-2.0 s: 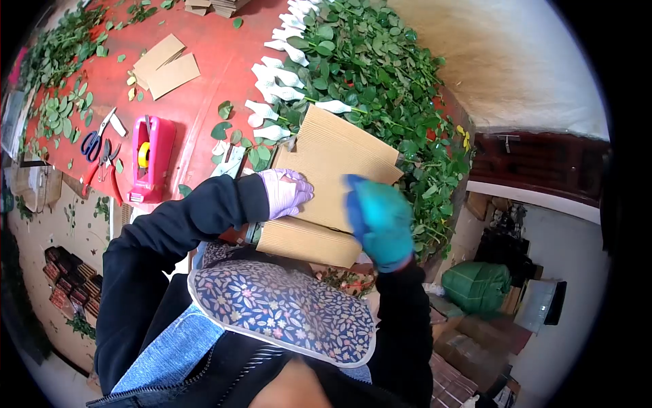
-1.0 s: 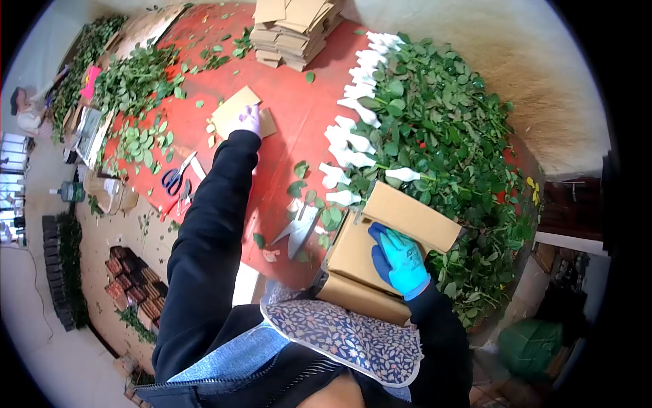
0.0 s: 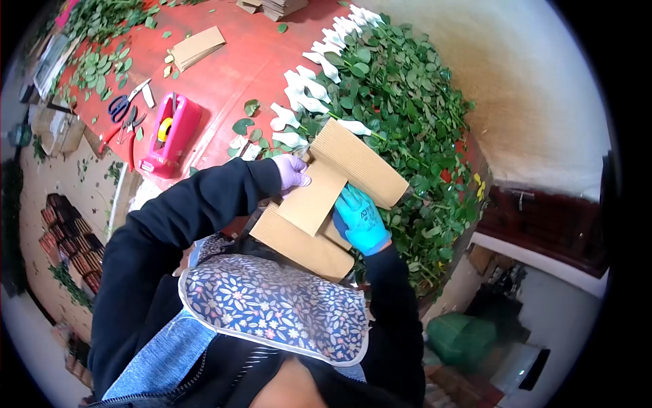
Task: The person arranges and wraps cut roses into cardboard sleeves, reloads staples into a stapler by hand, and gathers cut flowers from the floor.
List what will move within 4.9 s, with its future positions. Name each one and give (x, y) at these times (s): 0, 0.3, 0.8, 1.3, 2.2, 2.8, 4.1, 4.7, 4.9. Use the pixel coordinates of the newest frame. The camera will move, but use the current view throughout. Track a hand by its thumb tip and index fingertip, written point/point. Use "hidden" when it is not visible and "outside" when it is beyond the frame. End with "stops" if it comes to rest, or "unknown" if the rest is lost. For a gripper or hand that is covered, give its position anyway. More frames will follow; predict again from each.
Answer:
large corrugated cardboard sheet: (334, 206) (328, 200) (322, 200) (324, 201) (336, 208) (336, 206) (336, 193) (338, 195) (331, 195)
small cardboard piece: (312, 198) (305, 196) (293, 198) (286, 190) (326, 198) (335, 203) (336, 196) (341, 183) (332, 187)
long-stemmed rose: (387, 144) (387, 144) (387, 144) (387, 144) (387, 144) (436, 135) (325, 233) stops
left hand: (310, 181)/(304, 183) (312, 176)/(305, 181) (299, 177)/(284, 171) (291, 189)/(278, 176) (298, 199)/(308, 183) (296, 206)/(320, 188) (289, 216)/(316, 179) (296, 212)/(316, 184) (289, 219)/(305, 187)
right hand: (340, 217)/(331, 198) (335, 212)/(332, 197) (301, 218)/(314, 181) (300, 220)/(315, 182) (364, 194)/(366, 175) (451, 169)/(454, 162) (324, 243)/(325, 226) (418, 91)/(420, 82) (411, 67)/(415, 60)

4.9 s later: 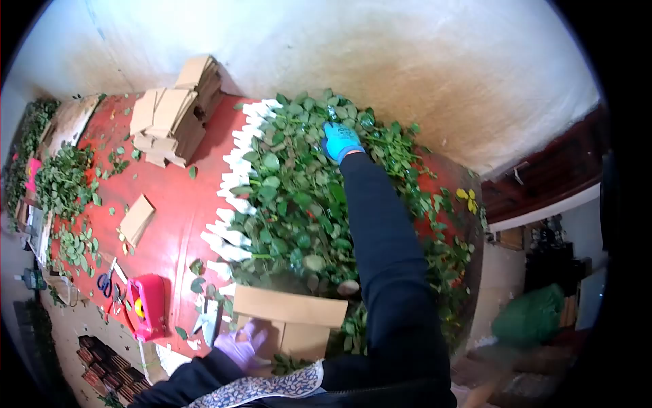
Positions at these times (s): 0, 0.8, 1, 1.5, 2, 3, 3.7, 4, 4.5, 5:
small bunch of roses: (321, 120) (332, 100) (332, 134) (333, 137) (333, 137) (333, 137) hidden hidden hidden hidden
right hand: (323, 141)/(325, 128) (359, 127)/(358, 118) (354, 134)/(350, 128) (320, 216)/(314, 193) (322, 196)/(331, 189) (337, 189)/(331, 172) (329, 152)/(326, 143) (327, 158)/(332, 147) (339, 156)/(340, 148) (319, 209)/(319, 197)

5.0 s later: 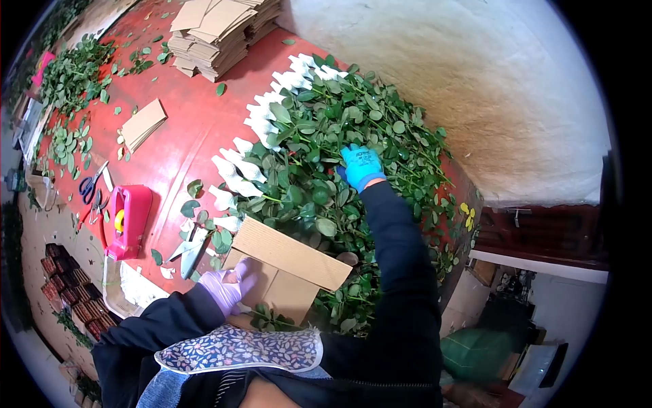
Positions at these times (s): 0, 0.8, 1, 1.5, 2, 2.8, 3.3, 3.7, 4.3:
large corrugated cardboard sheet: (283, 277) (282, 278) (282, 276) (276, 276) (271, 282) (274, 281) (276, 280) (289, 284) (289, 284)
pair of long-stemmed roses: (331, 153) (338, 162) (322, 172) (333, 188) (306, 324) (314, 322) (288, 312) (291, 314) (297, 322)
left hand: (236, 308)/(252, 278) (234, 307)/(229, 296) (236, 311)/(227, 299) (234, 311)/(225, 299) (241, 308)/(235, 291) (236, 306)/(236, 297) (239, 299)/(246, 290) (236, 303)/(248, 294) (245, 309)/(249, 302)
right hand: (342, 168)/(345, 156) (361, 178)/(366, 168) (339, 180)/(344, 172) (397, 215)/(395, 206) (338, 346)/(337, 334) (409, 319)/(405, 314) (327, 313)/(332, 307) (320, 318)/(323, 307) (330, 143)/(336, 139)

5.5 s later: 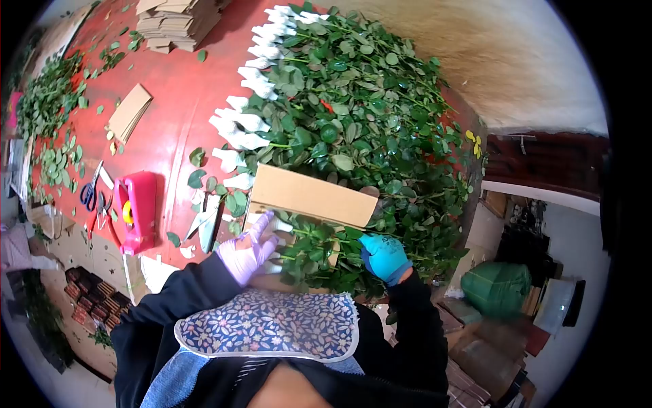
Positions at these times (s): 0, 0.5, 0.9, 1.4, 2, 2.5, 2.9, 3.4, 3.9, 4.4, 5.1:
long-stemmed rose: hidden hidden hidden hidden hidden hidden (335, 78) (330, 87) (319, 126) (352, 226) (350, 242)
left hand: (269, 261)/(279, 230) (271, 251)/(282, 222) (272, 247)/(285, 222) (269, 274)/(279, 241) (273, 250)/(287, 222) (274, 253)/(287, 223) (270, 253)/(285, 222) (269, 267)/(280, 235) (265, 264)/(279, 224) (261, 273)/(281, 228) (264, 272)/(279, 232)
right hand: (364, 249)/(359, 239) (368, 256)/(371, 249) (377, 122)/(373, 111) (354, 78)/(352, 77) (354, 62)/(361, 61) (369, 47)/(370, 29) (356, 77)/(358, 69) (351, 98)/(353, 90) (396, 167)/(391, 145) (373, 250)/(372, 234) (324, 247)/(318, 226)

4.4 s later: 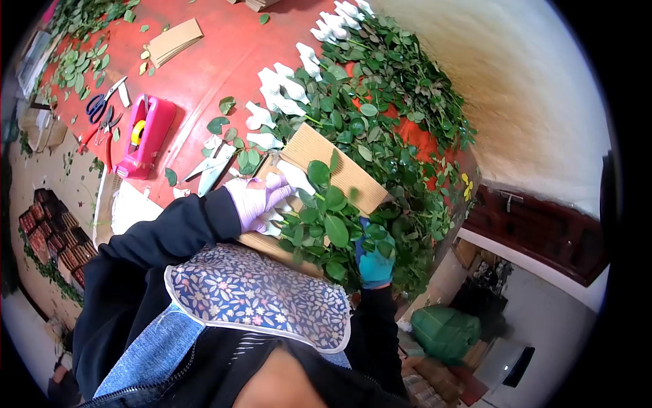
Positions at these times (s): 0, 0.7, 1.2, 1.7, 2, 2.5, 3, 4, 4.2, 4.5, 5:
long-stemmed rose: (348, 212) (352, 220) (339, 217) (330, 208) (328, 209) (330, 211) (329, 210) (321, 212) stops
white mesh bud sleeves: hidden hidden hidden (290, 184) (290, 182) (310, 195) (315, 203) (267, 171) (263, 179) (276, 184) (288, 183)
left hand: (259, 227)/(295, 188) (260, 227)/(291, 192) (262, 229)/(292, 195) (267, 168)/(265, 156) (267, 157)/(267, 151) (276, 197)/(304, 167) (269, 192)/(276, 193) (262, 160)/(263, 161) (257, 169)/(257, 167) (270, 176)/(267, 175) (265, 176)/(264, 175)
right hand: (361, 240)/(365, 225) (327, 218)/(328, 197) (317, 210)/(322, 201) (313, 202)/(319, 196) (312, 201)/(320, 199) (314, 206)/(323, 200) (315, 209)/(321, 199) (319, 208)/(320, 199) (314, 210)/(320, 197) (311, 209)/(319, 199) (316, 213)/(320, 201)

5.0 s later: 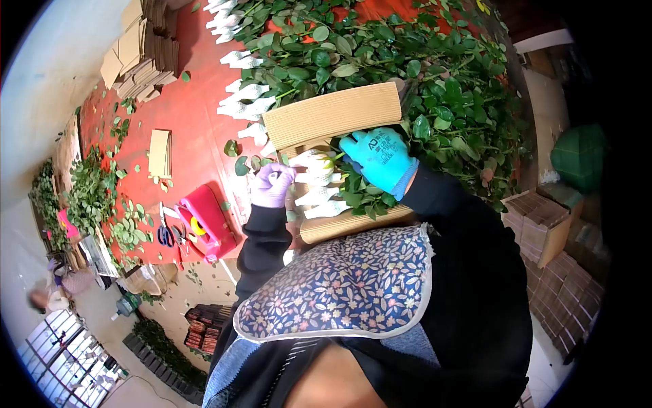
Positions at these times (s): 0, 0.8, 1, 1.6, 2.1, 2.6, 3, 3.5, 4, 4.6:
long-stemmed rose: (362, 205) (362, 205) (362, 205) (362, 205) (362, 205) (362, 205) (362, 205) (353, 200) (351, 202) (348, 206)
pair of long-stemmed roses: (362, 186) (362, 186) (362, 186) (356, 174) (356, 174) (349, 179) (352, 175) (337, 177) stops
white mesh bud sleeves: (297, 163) (292, 168) (250, 185) (295, 177) (279, 175) (308, 197) (290, 196) (310, 214) (246, 268) hidden
left hand: (290, 171)/(289, 170) (274, 174)/(272, 176) (227, 191)/(227, 190) (281, 178)/(284, 184) (261, 177)/(262, 178) (313, 203)/(309, 199) (275, 200)/(272, 202) (313, 216)/(309, 212) (246, 272)/(241, 268) (301, 225)/(305, 216)
right hand: (356, 158)/(349, 146) (354, 157)/(348, 145) (351, 157)/(346, 141) (357, 163)/(350, 156) (360, 171)/(352, 162) (364, 187)/(350, 168) (352, 184)/(351, 179) (344, 206)/(341, 199) (345, 208)/(352, 204) (351, 206)/(355, 201)

